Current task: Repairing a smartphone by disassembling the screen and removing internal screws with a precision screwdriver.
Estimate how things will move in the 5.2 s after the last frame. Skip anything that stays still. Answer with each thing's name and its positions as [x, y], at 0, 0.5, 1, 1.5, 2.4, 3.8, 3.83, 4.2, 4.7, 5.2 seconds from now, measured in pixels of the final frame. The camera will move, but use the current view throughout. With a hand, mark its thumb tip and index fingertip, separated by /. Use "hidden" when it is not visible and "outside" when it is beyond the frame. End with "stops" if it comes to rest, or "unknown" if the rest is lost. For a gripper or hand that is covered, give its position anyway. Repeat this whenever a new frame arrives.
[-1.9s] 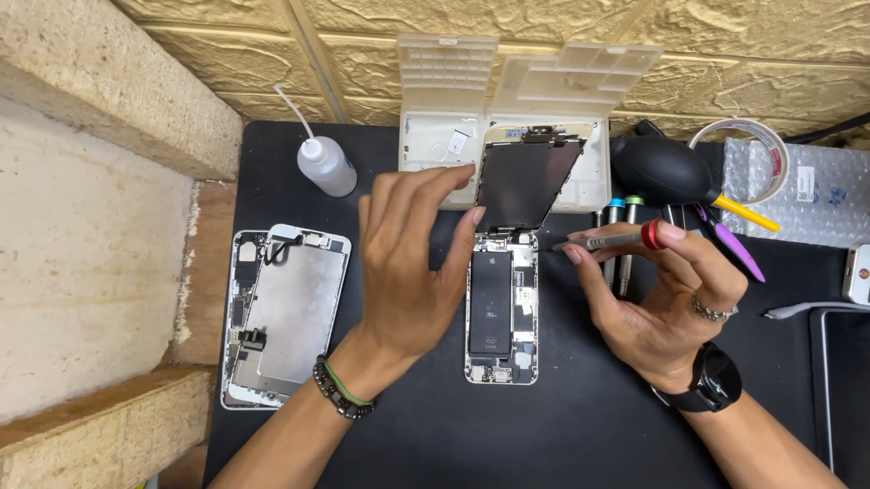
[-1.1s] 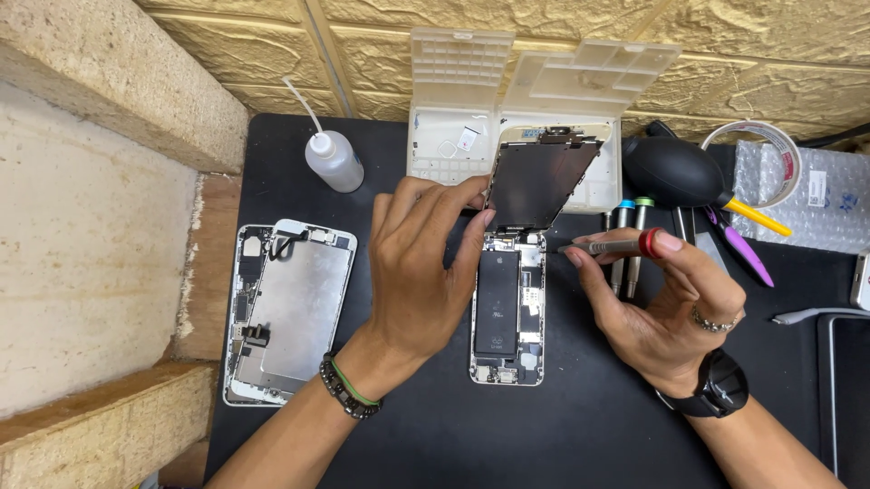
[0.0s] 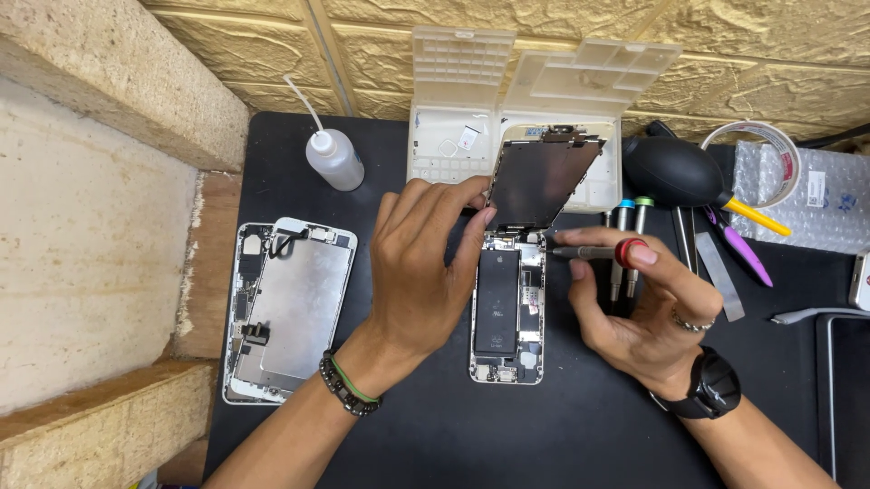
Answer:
red-capped precision screwdriver: [600, 253] [605, 244] [611, 240] [615, 235] [664, 205] [670, 206] [670, 206] [660, 228] [616, 234] [618, 232]
left hand: [484, 204]/[493, 190] [485, 204]/[492, 188] [484, 207]/[492, 186] [482, 208]/[490, 183] [543, 284]/[548, 260] [609, 341]/[565, 238] [610, 341]/[564, 239] [548, 294]/[550, 249] [488, 206]/[487, 172] [487, 206]/[491, 194]
right hand: [570, 262]/[636, 260] [572, 250]/[654, 246] [579, 252]/[657, 235] [578, 245]/[656, 223] [624, 214]/[737, 187] [631, 212]/[747, 192] [632, 211]/[748, 191] [613, 228]/[726, 211] [575, 242]/[673, 228] [577, 234]/[673, 225]

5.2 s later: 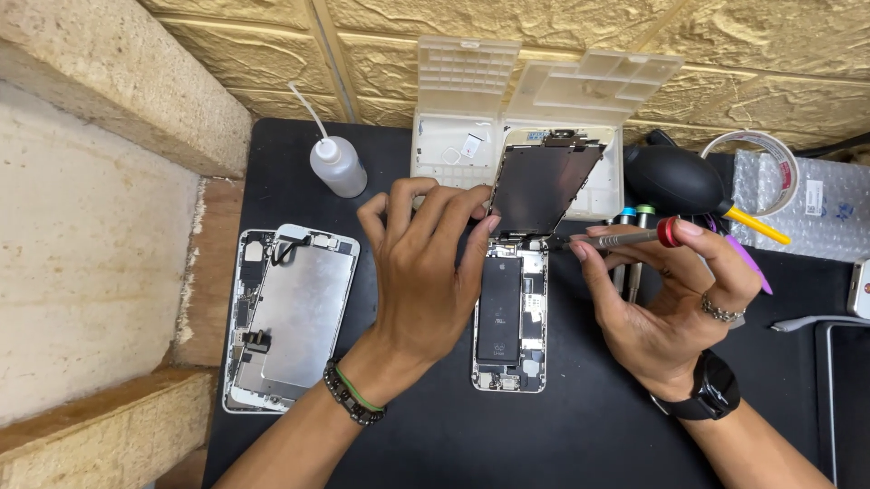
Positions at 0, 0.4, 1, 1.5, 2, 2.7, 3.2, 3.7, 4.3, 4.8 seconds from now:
red-capped precision screwdriver: [620, 239] [618, 240] [623, 240] [608, 254] [608, 253] [595, 273] [602, 268] [605, 257] stops
left hand: [490, 213]/[493, 201] [489, 213]/[494, 199] [489, 212]/[493, 202] [487, 213]/[494, 202] [489, 213]/[492, 201] [488, 213]/[493, 206] [489, 213]/[497, 207] [490, 214]/[502, 182] [496, 217]/[497, 177] [505, 227]/[497, 183]
right hand: [579, 241]/[675, 233] [579, 238]/[642, 229] [585, 247]/[680, 238] [575, 259]/[664, 241] [577, 256]/[665, 241] [572, 280]/[637, 273] [570, 279]/[654, 271] [579, 265]/[655, 255] [581, 258]/[661, 239] [578, 263]/[659, 252]

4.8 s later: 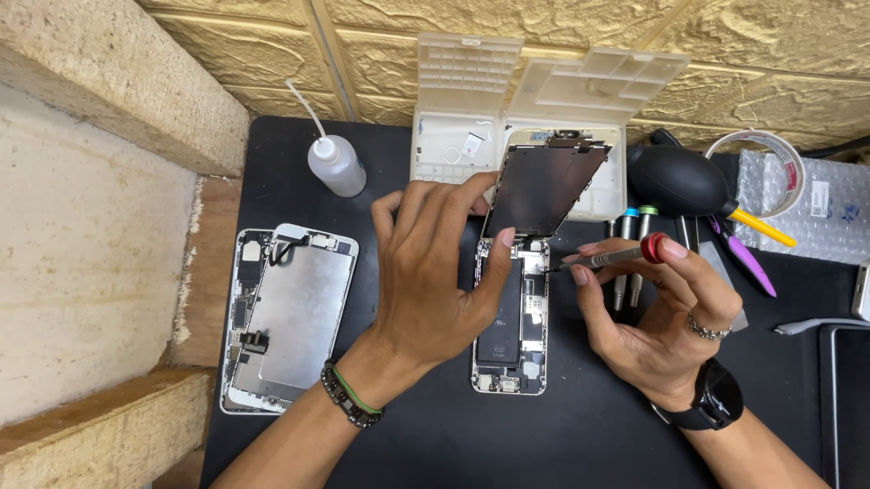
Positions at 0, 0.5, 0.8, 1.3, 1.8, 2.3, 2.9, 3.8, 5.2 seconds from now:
red-capped precision screwdriver: [608, 258] [648, 238] [664, 215] [664, 215] [663, 215] [666, 213] [664, 215] [687, 216] [584, 245]
left hand: [507, 228]/[498, 183] [497, 250]/[484, 210] [541, 299]/[549, 269] [592, 334]/[564, 247] [607, 347]/[560, 245] [608, 348]/[557, 249] [611, 349]/[563, 246] [611, 360]/[565, 257] [481, 212]/[489, 180]
right hand: [580, 265]/[663, 255] [614, 240]/[710, 226] [628, 225]/[744, 198] [624, 228]/[736, 202] [624, 226]/[736, 199] [625, 224]/[741, 199] [621, 220]/[737, 201] [639, 213]/[766, 210] [544, 255]/[630, 239]

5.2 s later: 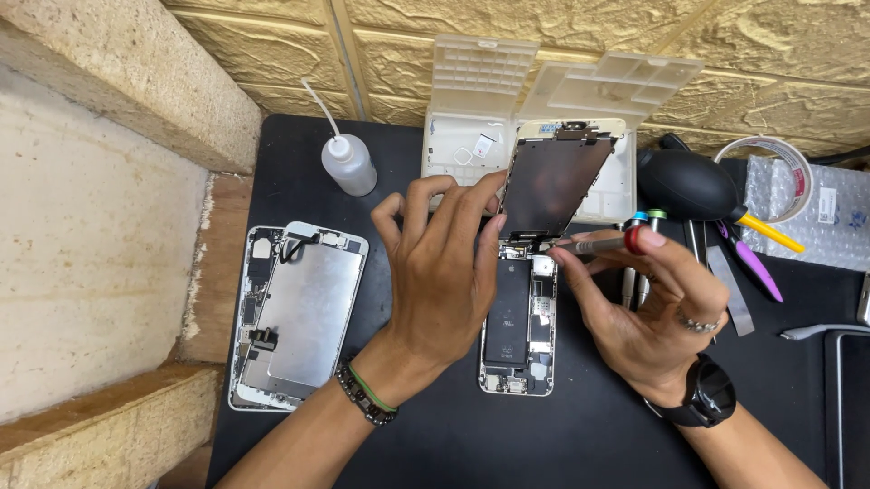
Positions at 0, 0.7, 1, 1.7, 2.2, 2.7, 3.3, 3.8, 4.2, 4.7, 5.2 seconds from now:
red-capped precision screwdriver: [598, 246] [591, 251] [593, 259] [594, 256] [599, 248] [603, 246] [678, 223] [685, 221] [685, 220] [707, 223] [698, 226]
left hand: [495, 212]/[505, 180] [496, 211]/[507, 182] [497, 213]/[507, 182] [493, 212]/[508, 178] [491, 215]/[506, 172] [476, 211]/[487, 175] [577, 311]/[579, 260] [611, 334]/[580, 253] [610, 332]/[570, 256] [612, 335]/[568, 266] [589, 314]/[573, 258]
right hand: [556, 256]/[647, 241] [555, 261]/[632, 257] [558, 270]/[638, 267] [564, 262]/[644, 263] [577, 255]/[651, 247] [575, 253]/[657, 242] [642, 227]/[761, 208] [642, 226]/[751, 206] [645, 225]/[753, 206] [666, 216]/[759, 216] [650, 226]/[734, 223]

